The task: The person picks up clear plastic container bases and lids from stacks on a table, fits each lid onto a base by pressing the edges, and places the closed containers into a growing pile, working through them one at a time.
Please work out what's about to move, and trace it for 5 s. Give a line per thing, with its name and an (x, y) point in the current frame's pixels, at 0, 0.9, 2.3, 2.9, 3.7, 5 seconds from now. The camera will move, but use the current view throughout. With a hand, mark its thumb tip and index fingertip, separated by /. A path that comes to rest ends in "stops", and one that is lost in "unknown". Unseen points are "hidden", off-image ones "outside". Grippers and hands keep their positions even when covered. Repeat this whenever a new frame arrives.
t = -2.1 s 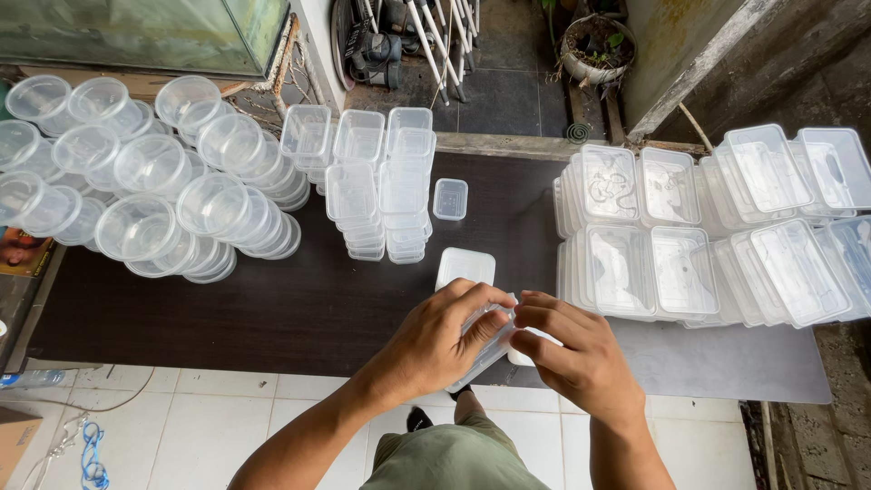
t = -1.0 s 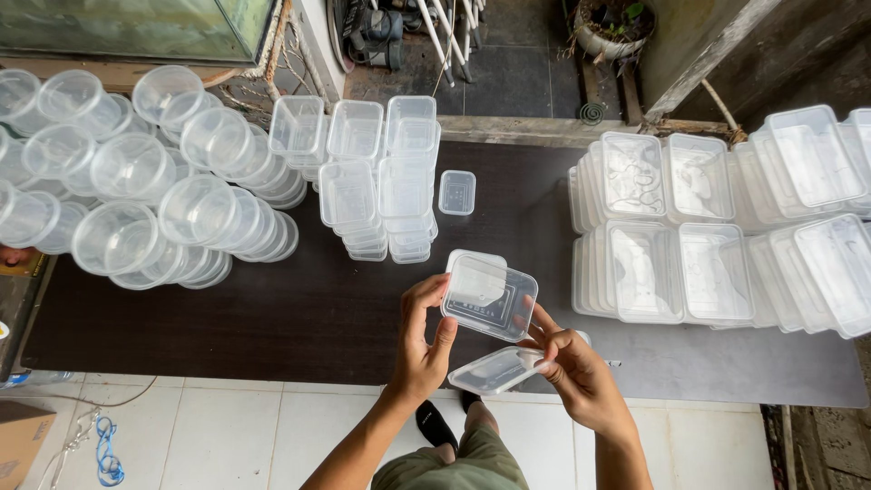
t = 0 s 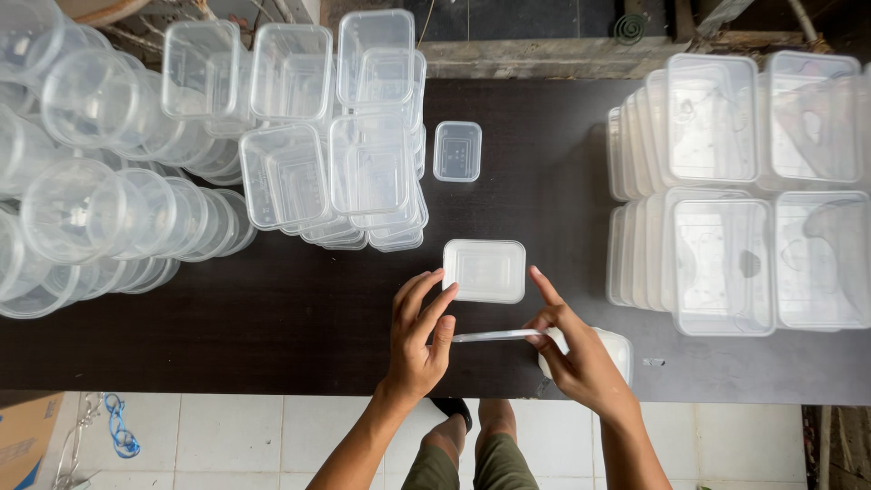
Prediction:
small clear container lid: (495, 335) (525, 351) (605, 373) (620, 391) hidden hidden
small clear container base: (457, 152) (457, 152) (457, 152) (457, 152) (468, 177) (583, 130)
small clear container lid: (457, 151) (457, 151) (457, 151) (457, 151) (468, 175) (583, 125)
left hand: (453, 316)/(455, 287) (505, 368)/(486, 323) (592, 416)/(584, 344) (556, 331)/(537, 283) (505, 204)/(462, 185) (564, 216)/(506, 126)
right hand: (529, 336)/(539, 331) (561, 357)/(569, 347) (631, 423)/(622, 343) (587, 351)/(598, 277) (485, 182)/(486, 154) (652, 109)/(652, 112)

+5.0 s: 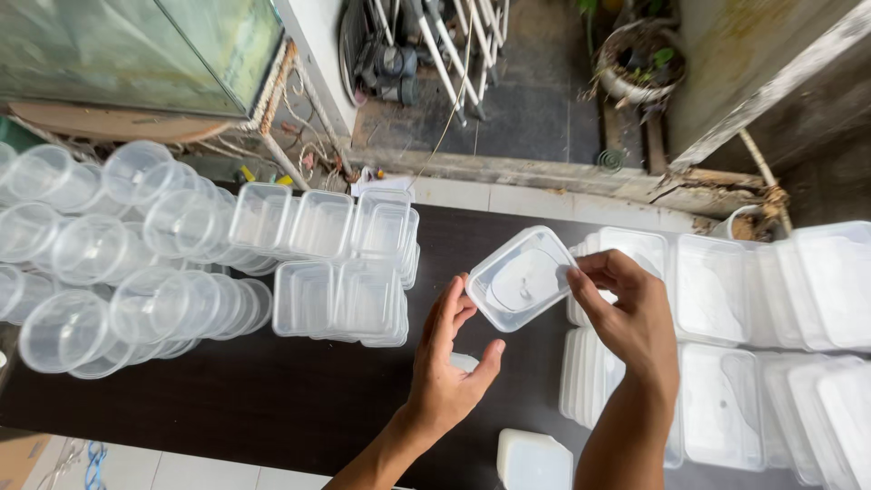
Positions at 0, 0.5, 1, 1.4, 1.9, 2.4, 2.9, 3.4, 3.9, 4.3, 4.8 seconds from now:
small clear container base: (521, 280) outside outside outside outside outside outside outside outside outside outside
small clear container lid: (521, 276) outside outside outside outside outside outside outside outside outside outside
left hand: (500, 346)/(457, 280) outside outside outside outside outside outside outside outside outside outside
right hand: (572, 273)/(577, 270) outside outside outside outside outside outside outside outside outside outside

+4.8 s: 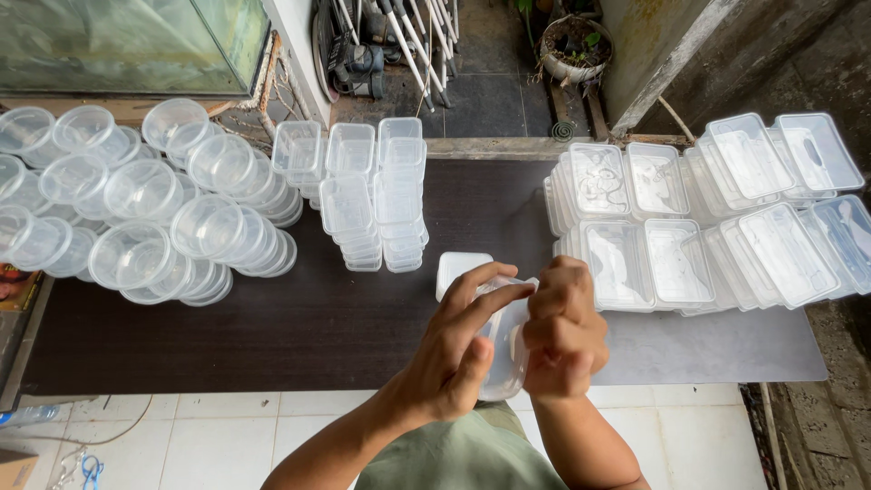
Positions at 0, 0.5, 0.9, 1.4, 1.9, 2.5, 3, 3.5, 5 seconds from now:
small clear container base: (501, 340) (510, 334) (523, 343) (501, 350) (485, 367) (457, 382) (461, 431) (448, 437) (559, 351)
small clear container lid: (509, 346) (521, 338) (538, 346) (517, 352) (505, 371) (476, 386) (469, 439) (457, 442) (572, 356)
left hand: (486, 340)/(523, 287) (496, 311)/(529, 296) (528, 370)/(531, 293) (507, 441)/(516, 315) (482, 431)/(514, 356) (450, 459)/(496, 341) (473, 486)/(498, 418) (426, 481)/(455, 434) (560, 341)/(575, 323)
right hand: (576, 351)/(535, 341) (619, 379)/(540, 364) (675, 329)/(585, 345) (570, 343)/(558, 328) (531, 348)/(534, 346) (503, 372)/(512, 354) (511, 424)/(523, 419) (471, 449)/(473, 433) (580, 345)/(597, 328)

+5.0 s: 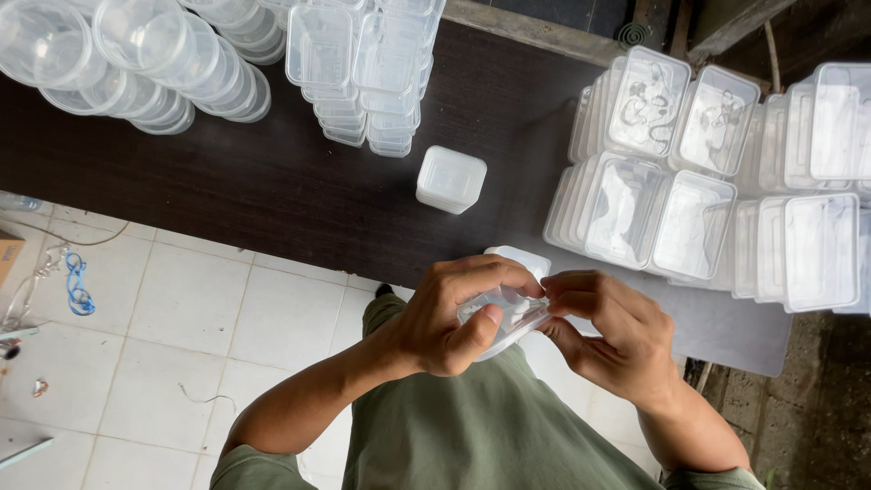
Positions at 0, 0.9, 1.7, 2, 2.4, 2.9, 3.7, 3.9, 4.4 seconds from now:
small clear container base: (498, 318) (457, 230) (431, 224) (425, 221) (432, 207) (440, 210) (422, 208) (411, 216) (384, 224)
small clear container lid: (512, 329) (465, 242) (438, 239) (434, 236) (440, 220) (441, 231) (432, 222) (425, 230) (399, 237)
left hand: (496, 312)/(531, 292) (446, 216)/(492, 205) (415, 212)/(468, 210) (407, 204)/(460, 211) (417, 188)/(460, 185) (428, 177)/(460, 176) (387, 173)/(439, 171) (360, 177)/(430, 178) (327, 181)/(398, 198)
right hand: (528, 318)/(556, 305) (491, 239)/(507, 221) (467, 248)/(489, 222) (459, 246)/(485, 230) (452, 237)/(476, 207) (459, 231)/(457, 222) (436, 236)/(470, 203) (434, 241)/(461, 207) (438, 243)/(467, 229)

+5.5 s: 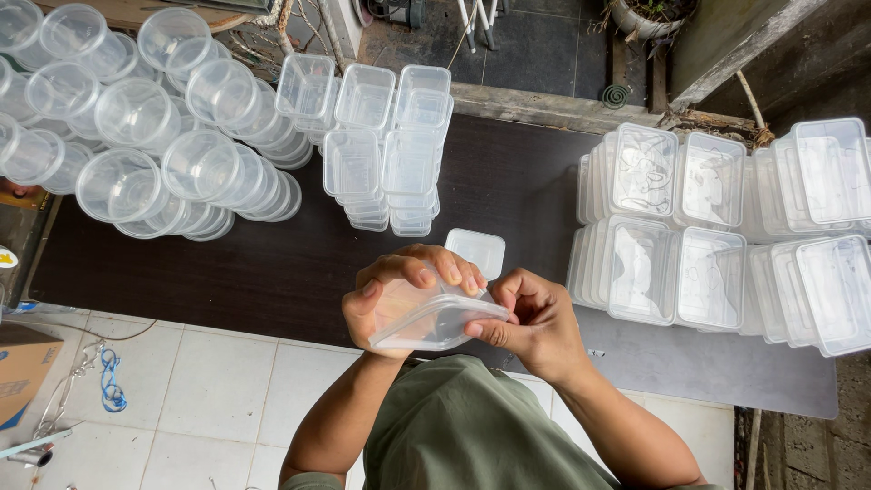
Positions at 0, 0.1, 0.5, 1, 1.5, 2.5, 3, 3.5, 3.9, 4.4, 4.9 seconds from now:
small clear container base: (427, 313) (427, 315) (427, 313) (419, 290) (427, 261) (477, 246) (471, 253) stops
small clear container lid: (441, 324) (441, 326) (441, 324) (442, 307) (489, 324) (485, 290) (521, 314) (573, 338) (555, 338) (553, 343) (551, 333)
left hand: (373, 289)/(423, 290) (374, 289)/(425, 287) (377, 288)/(430, 290) (352, 280)/(404, 260) (352, 286)/(378, 218) (457, 242)/(447, 219) (494, 323)/(514, 284) (565, 369)/(570, 325) (551, 361)/(563, 329) (549, 366)/(557, 335) (555, 362)/(554, 309)
right hand: (472, 328)/(511, 317) (474, 331)/(509, 321) (471, 334)/(510, 320) (472, 323)/(511, 316) (518, 315)/(513, 309) (499, 277)/(496, 270) (549, 302)/(547, 304) (588, 367)/(587, 346) (570, 365)/(573, 342) (569, 365)/(570, 346) (575, 359)/(598, 324)

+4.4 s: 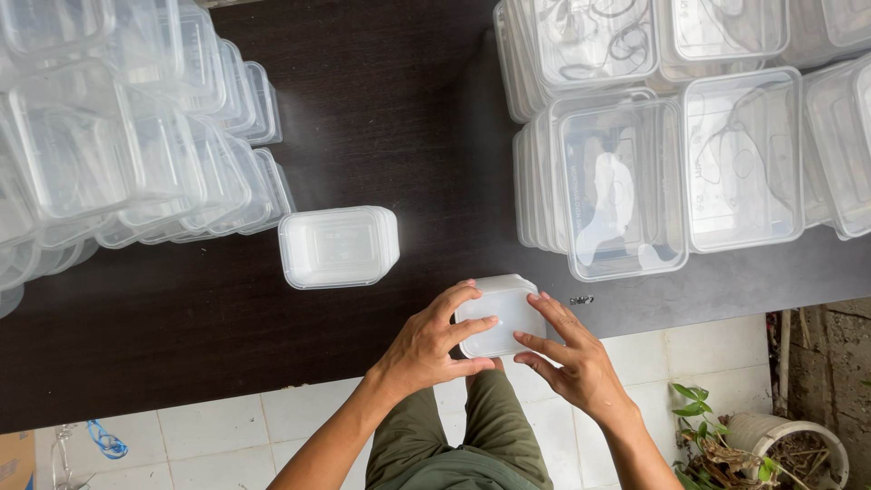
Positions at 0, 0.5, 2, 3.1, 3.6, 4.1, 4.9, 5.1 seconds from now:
small clear container base: (333, 248) (333, 248) (334, 241) (381, 107) (403, 40) (370, 44) stops
small clear container lid: (498, 321) (494, 308) (494, 308) (494, 308) (494, 308) (494, 308) (477, 316) (445, 289)
stack of small container bases: (339, 248) (339, 248) (335, 241) (384, 112) (407, 47) (376, 60) stops
stack of small container lids: (498, 317) (498, 317) (498, 317) (498, 317) (498, 317) (498, 317) (477, 311) (446, 285)
left hand: (491, 369)/(495, 325) (494, 369)/(481, 294) (302, 263)/(292, 231) (339, 115)/(360, 110) (352, 57)/(372, 65) (371, 231)/(376, 205) (456, 342)/(436, 305) (423, 311)/(406, 278)
right hand: (518, 363)/(515, 338) (524, 355)/(553, 291) (378, 258)/(408, 221) (445, 102)/(444, 111) (475, 49)/(474, 68) (485, 249)/(482, 227) (495, 325)/(506, 299) (460, 294)/(472, 271)

